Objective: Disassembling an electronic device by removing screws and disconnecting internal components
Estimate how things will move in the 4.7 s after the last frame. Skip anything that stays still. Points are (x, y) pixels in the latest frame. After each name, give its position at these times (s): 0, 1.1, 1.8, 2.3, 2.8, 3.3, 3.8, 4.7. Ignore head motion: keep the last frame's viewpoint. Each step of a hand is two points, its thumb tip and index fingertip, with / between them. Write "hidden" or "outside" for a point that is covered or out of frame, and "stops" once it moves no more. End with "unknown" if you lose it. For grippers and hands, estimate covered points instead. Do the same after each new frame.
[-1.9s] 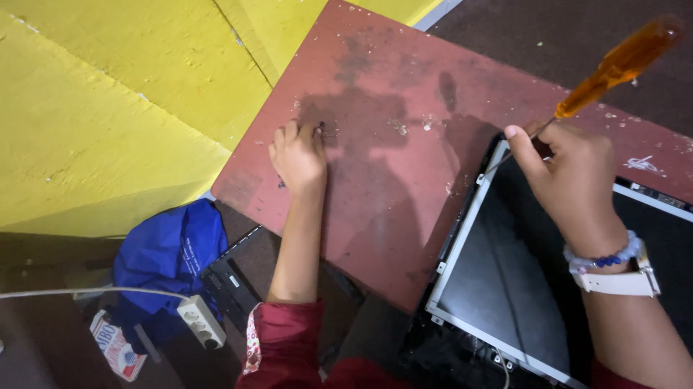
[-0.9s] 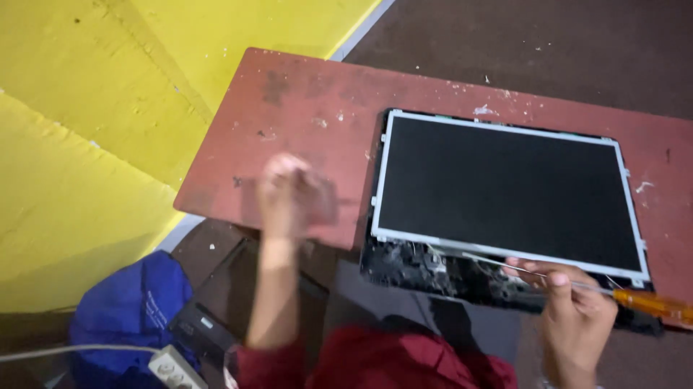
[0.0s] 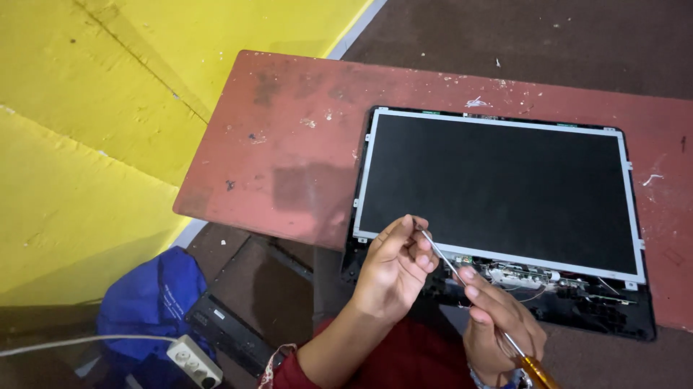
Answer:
large screwdriver with translucent orange handle: (518, 352) (527, 315) (381, 145) (375, 149) (373, 152) (370, 157) (360, 156) (357, 169)
tiny screw: (421, 229) (420, 209) hidden hidden hidden hidden hidden hidden
left hand: (408, 219)/(423, 225) (424, 212)/(439, 211) (363, 189)/(362, 187) (363, 193)/(363, 194) (362, 197)/(365, 194) (364, 195)/(364, 191) (364, 196)/(359, 190) (363, 195)/(356, 199)
right hand: (478, 301)/(468, 285) (486, 277)/(476, 263) (349, 172)/(364, 183) (340, 176)/(369, 190) (341, 178)/(354, 180) (338, 177)/(337, 178) (346, 181)/(349, 178) (343, 184)/(358, 185)

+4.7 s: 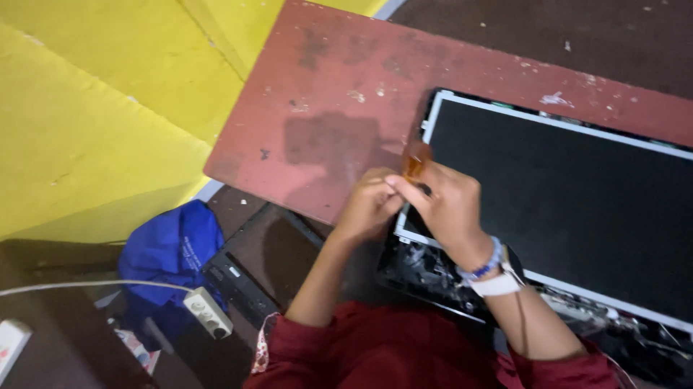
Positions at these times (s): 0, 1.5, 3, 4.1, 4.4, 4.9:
large screwdriver with translucent orange handle: (414, 168) outside outside (549, 25) (498, 8) (491, 20)
left hand: (410, 193)/(402, 196) (318, 148)/(297, 117) (506, 278)/(504, 291) (490, 99)/(476, 103) (460, 80)/(450, 83) (460, 84)/(450, 88)
right hand: (395, 182)/(412, 185) outside (656, 360)/(654, 360) (498, 66)/(513, 62) (470, 45)/(479, 47) (468, 54)/(474, 52)

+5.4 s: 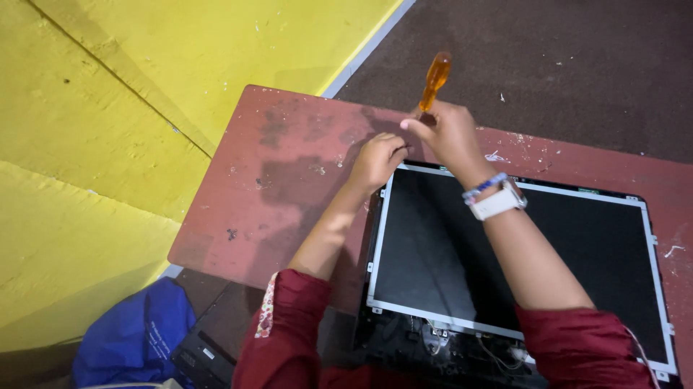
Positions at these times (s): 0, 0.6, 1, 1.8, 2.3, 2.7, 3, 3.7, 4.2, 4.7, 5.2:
large screwdriver with translucent orange handle: (429, 97) (424, 97) (419, 94) (415, 103) (446, 102) outside (655, 348) (593, 366) (631, 375) outside outside
opened LCD monitor: (515, 270) (515, 270) (515, 270) (515, 270) (497, 275) (495, 270) (477, 238) stops
left hand: (409, 151)/(401, 155) (407, 152)/(403, 150) (406, 154)/(402, 154) (400, 156)/(399, 156) (466, 349)/(447, 280) (398, 257)/(424, 239) (408, 161)/(436, 157) (250, 186)/(251, 184) (254, 177)/(252, 179) (409, 314)/(412, 328) (437, 320)/(448, 338)
right hand: (400, 125)/(412, 117) (404, 121)/(412, 124) (401, 125)/(414, 122) (399, 124)/(409, 125) (422, 107)/(434, 123) outside/(678, 258) (636, 361)/(611, 351) (575, 362)/(566, 332) (618, 381)/(578, 368) outside/(559, 351) outside

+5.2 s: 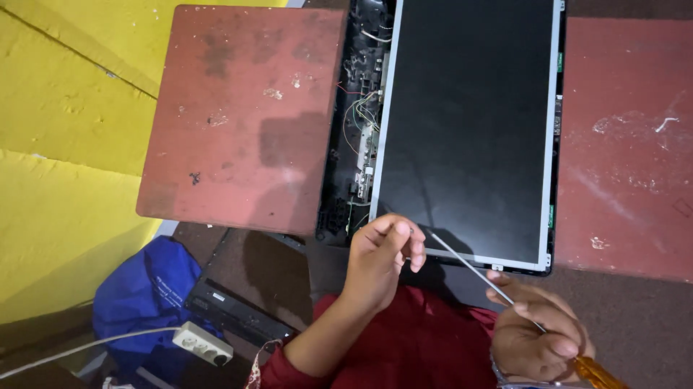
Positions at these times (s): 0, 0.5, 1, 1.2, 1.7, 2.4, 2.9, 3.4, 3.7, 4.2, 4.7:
large screwdriver with translucent orange handle: (568, 354) (584, 348) (581, 302) (503, 249) (403, 197) (438, 209) (445, 217) (391, 282) (368, 269) (342, 243) (330, 233)
tiny screw: (413, 229) (426, 241) (424, 267) hidden hidden hidden hidden hidden hidden hidden hidden
left hand: (407, 223)/(420, 241) (418, 232)/(428, 245) (417, 265)/(422, 264) (402, 247)/(409, 242) (376, 230)/(378, 229) (409, 243)/(414, 246) (414, 250)/(414, 246) (408, 263)/(408, 262) (409, 262)/(411, 256) (402, 247)/(406, 248) (396, 238)/(404, 239)
right hand: (567, 348)/(525, 300) (586, 346)/(537, 311) (555, 291)/(507, 283) (450, 245)/(435, 251) (367, 215)/(380, 223) (406, 224)/(417, 236) (408, 234)/(414, 232) (398, 274)/(399, 259) (444, 263)/(433, 244) (470, 238)/(463, 237) (627, 245)/(611, 236)

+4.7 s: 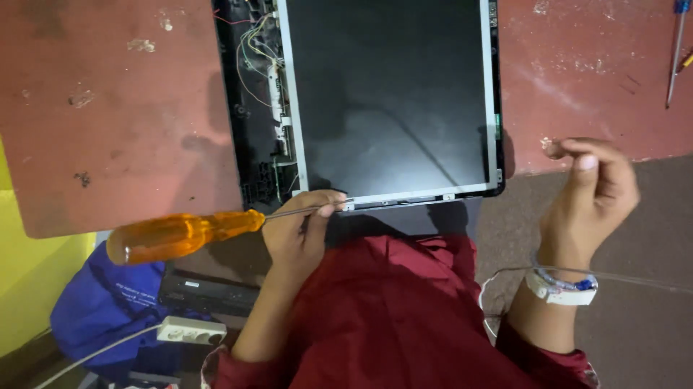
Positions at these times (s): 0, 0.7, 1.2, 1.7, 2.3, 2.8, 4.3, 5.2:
large screwdriver with translucent orange handle: (247, 220) (210, 186) (225, 187) (228, 201) (259, 260) (313, 201) (381, 221) (401, 219)
left hand: (326, 205)/(338, 201) (310, 194)/(318, 194) (324, 193)/(332, 192) (328, 205)/(332, 205) (351, 226)/(348, 226) (344, 208)/(342, 212) (364, 221)/(364, 206) (227, 161)/(207, 147)
right hand: (573, 153)/(556, 144) (390, 212)/(366, 184) (379, 204)/(374, 195) (378, 210)/(381, 202) (353, 224)/(355, 210) (399, 181)/(393, 163) (340, 230)/(354, 219) (355, 231)/(350, 201)

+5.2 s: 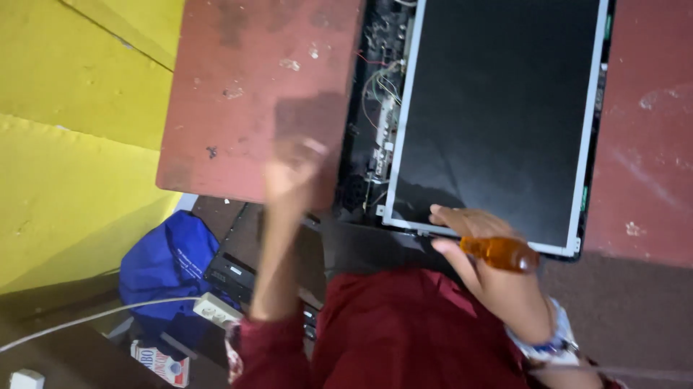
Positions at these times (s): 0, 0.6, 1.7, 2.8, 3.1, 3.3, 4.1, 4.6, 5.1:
large screwdriver with translucent orange handle: (482, 249) (494, 264) (679, 270) outside outside outside (647, 253) (651, 265) (638, 263)
tiny screw: hidden hidden hidden (516, 236) (566, 280) hidden hidden hidden hidden
left hand: (329, 165)/(319, 150) (207, 93)/(213, 96) (341, 164)/(326, 136) (511, 227)/(507, 236) (565, 274)/(558, 272) (568, 273)/(561, 264) (544, 261)/(542, 250) (546, 265)/(551, 260) (535, 261)/(552, 248)
right hand: (436, 248)/(438, 221) (457, 265)/(434, 253) outside/(664, 262) (675, 316)/(618, 293) outside/(670, 318) (612, 282)/(606, 278) (568, 244)/(570, 252) (574, 258)/(573, 254) (587, 251)/(613, 286)

